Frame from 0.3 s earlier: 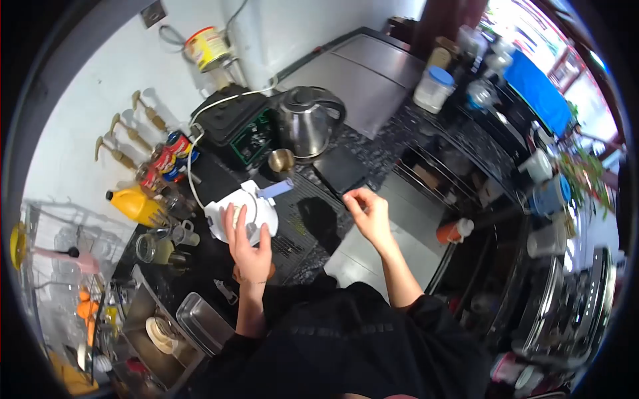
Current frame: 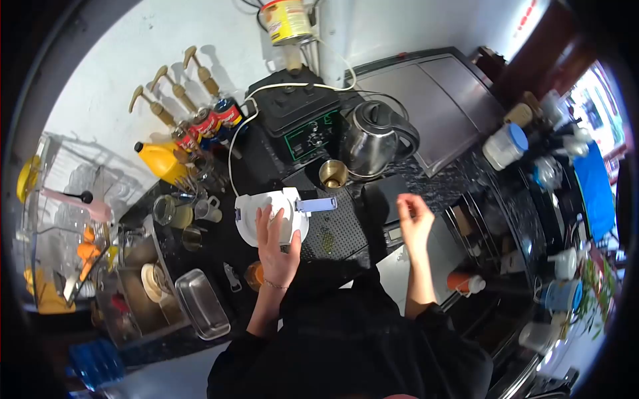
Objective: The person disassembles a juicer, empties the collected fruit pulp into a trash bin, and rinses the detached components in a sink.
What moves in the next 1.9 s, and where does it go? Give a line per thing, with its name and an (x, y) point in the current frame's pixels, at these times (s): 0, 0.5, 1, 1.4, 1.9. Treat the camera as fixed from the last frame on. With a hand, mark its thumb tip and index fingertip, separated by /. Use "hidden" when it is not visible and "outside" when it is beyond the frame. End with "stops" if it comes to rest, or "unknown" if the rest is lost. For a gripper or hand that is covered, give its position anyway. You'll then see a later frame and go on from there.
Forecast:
white power cord with plug: (285, 85) (285, 85) (269, 90) (282, 103) (258, 162)
left hand: (292, 231)/(281, 210) (305, 230)/(285, 215) (292, 256)/(269, 248) (292, 224)/(264, 204) (275, 214)/(276, 207)
right hand: (402, 203)/(400, 199) (356, 51)/(359, 58) (347, 49)/(347, 55) (380, 44)/(364, 53) (311, 224)/(295, 222)

